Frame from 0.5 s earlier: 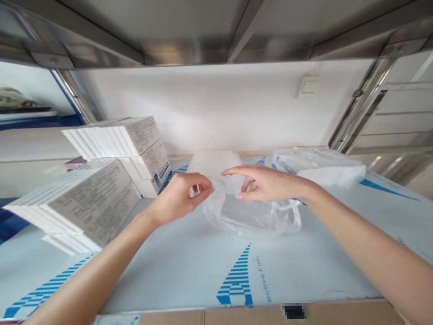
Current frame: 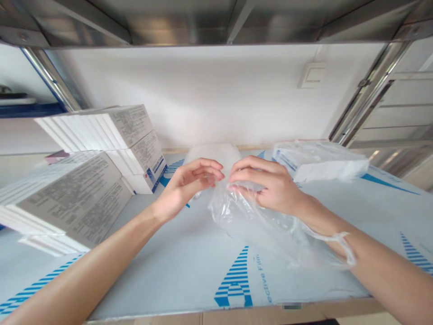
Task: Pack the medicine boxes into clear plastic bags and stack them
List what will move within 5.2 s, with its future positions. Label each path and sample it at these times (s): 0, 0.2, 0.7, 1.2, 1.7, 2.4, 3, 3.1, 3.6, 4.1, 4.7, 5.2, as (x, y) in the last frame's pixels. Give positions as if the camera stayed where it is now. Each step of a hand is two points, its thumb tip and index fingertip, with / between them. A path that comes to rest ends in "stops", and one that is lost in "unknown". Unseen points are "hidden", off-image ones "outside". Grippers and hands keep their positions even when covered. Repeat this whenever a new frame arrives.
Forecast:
clear plastic bag: (260, 221) (261, 219) (226, 244) (232, 231) (234, 236) (220, 203) (221, 186) (222, 189) (224, 179) (220, 179) (217, 172) (218, 170)
left hand: (216, 179)/(222, 169) (229, 208)/(225, 175) (203, 179)/(197, 178) (201, 193)/(199, 186) (200, 193)/(201, 198) (192, 173)/(188, 160) (202, 178)/(200, 166) (206, 181)/(201, 170) (217, 192)/(211, 169) (203, 177)/(198, 168) (190, 174)/(191, 166) (176, 165)/(175, 153)
right hand: (232, 186)/(228, 182) (238, 167)/(250, 171) (263, 174)/(274, 177) (283, 163)/(286, 166) (273, 162)/(276, 167) unknown

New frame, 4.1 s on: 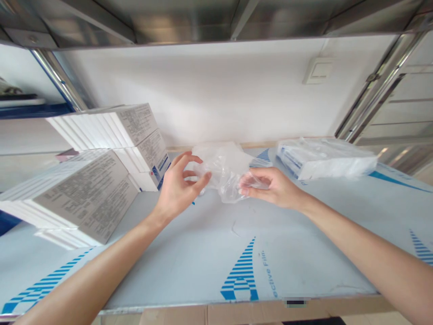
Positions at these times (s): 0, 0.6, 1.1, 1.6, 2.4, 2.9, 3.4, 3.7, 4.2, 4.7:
clear plastic bag: (227, 174) (225, 167) (225, 164) (227, 203) (237, 196) (236, 193) (224, 151) (218, 155) (218, 164) (219, 168)
left hand: (208, 174)/(203, 165) (195, 171)/(196, 163) (182, 162)/(180, 150) (187, 160)/(194, 163) (206, 167)/(198, 148) (204, 166)/(196, 151) (200, 130)/(201, 129) (202, 147)/(202, 142) (210, 143)/(211, 140) (216, 159)/(211, 149)
right hand: (241, 194)/(243, 190) (271, 161)/(279, 166) (276, 158)/(281, 165) (278, 146)/(271, 149) (255, 166)/(258, 138) (256, 175)/(257, 138) (250, 125)/(255, 112) (238, 145)/(235, 137) (220, 143)/(220, 138) (216, 161)/(222, 149)

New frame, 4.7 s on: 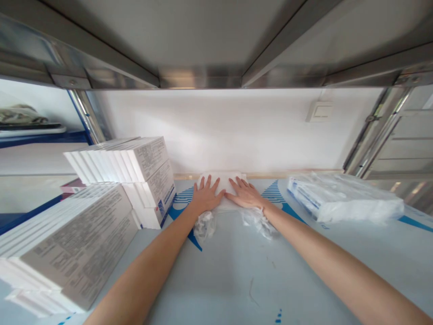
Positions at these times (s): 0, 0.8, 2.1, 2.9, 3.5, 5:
clear plastic bag: (227, 200) (237, 196) (234, 201) stops
bundle of white and blue medicine boxes: (318, 198) (318, 198) (313, 192) (255, 263) (259, 275) (263, 274)
clear plastic bag: (318, 195) (318, 195) (304, 185) (253, 252) (250, 255) (253, 267)
left hand: (224, 190)/(218, 178) (247, 182)/(251, 177) (295, 197)/(297, 165) (250, 272)/(240, 245) (252, 257)/(239, 247) (251, 280)/(261, 260)
right hand: (225, 193)/(230, 179) (266, 186)/(259, 181) (315, 201)/(316, 171) (272, 286)/(247, 237) (287, 236)/(276, 244) (291, 292)/(286, 295)

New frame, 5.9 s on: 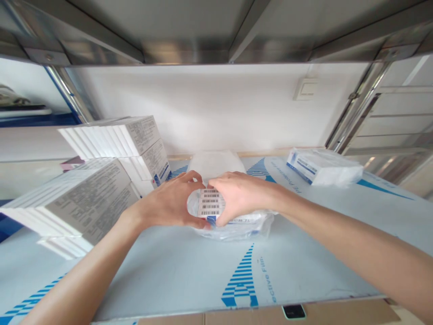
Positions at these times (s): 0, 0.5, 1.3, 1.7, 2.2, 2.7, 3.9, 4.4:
bundle of white and blue medicine boxes: (231, 208) (238, 187) (167, 128) (46, 144) (31, 172) (41, 168) (57, 167) (57, 167)
clear plastic bag: (233, 226) (231, 215) (225, 202) (225, 202) (225, 202) (225, 202) (250, 215) (268, 220)
left hand: (208, 227)/(210, 198) (218, 217)/(216, 176) (118, 137)/(107, 94) unknown
right hand: (217, 227)/(214, 201) (246, 194)/(238, 165) (203, 140)/(214, 51) unknown

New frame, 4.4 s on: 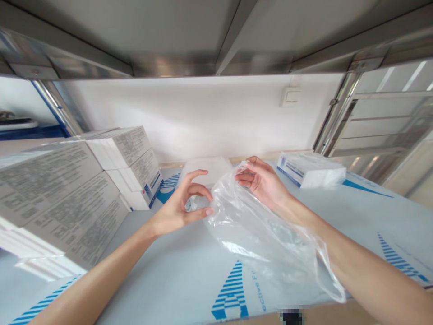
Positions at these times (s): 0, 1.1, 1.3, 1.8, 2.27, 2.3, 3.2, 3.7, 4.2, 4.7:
clear plastic bag: (260, 226) (260, 210) (248, 204) (228, 198) (226, 192) (226, 194) (238, 190) (222, 179) (216, 181) (215, 178)
left hand: (212, 208)/(209, 177) (209, 204)/(203, 210) (204, 196)/(195, 192) (198, 187)/(190, 176) (196, 183)/(191, 177) (196, 183)/(190, 179) (221, 203)/(210, 182) (205, 192)/(198, 181) (189, 175)/(185, 178) (197, 184)/(185, 172)
right hand: (245, 164)/(248, 166) (269, 154)/(271, 156) (274, 153)/(277, 154) (266, 159)/(270, 159) (264, 154)/(264, 165) (261, 155)/(260, 168) (251, 167)/(253, 169) (242, 184)/(241, 187) (250, 200)/(248, 198) (238, 191)/(236, 181)

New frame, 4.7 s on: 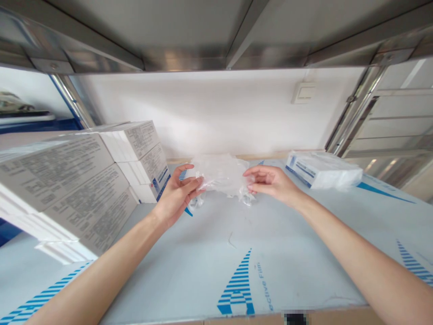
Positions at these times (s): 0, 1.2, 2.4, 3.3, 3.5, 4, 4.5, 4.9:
clear plastic bag: (222, 175) (222, 197) (215, 159) (214, 175) stops
medicine boxes wrapped in clear plastic: (312, 171) (312, 171) (312, 171) (312, 171) (312, 171) (312, 171) (332, 165) (339, 166)
left hand: (205, 179)/(193, 167) (198, 173)/(183, 183) (203, 147)/(183, 127) (210, 165)/(209, 158) (208, 169)/(206, 161) (203, 155)/(203, 150) (282, 187)/(283, 192) (300, 190)/(303, 185)
right hand: (247, 189)/(244, 178) (282, 152)/(271, 162) (233, 153)/(232, 147) (214, 168)/(216, 159) (215, 169)/(219, 161) (227, 160)/(227, 155) (305, 167)/(296, 163) (311, 175)/(317, 161)

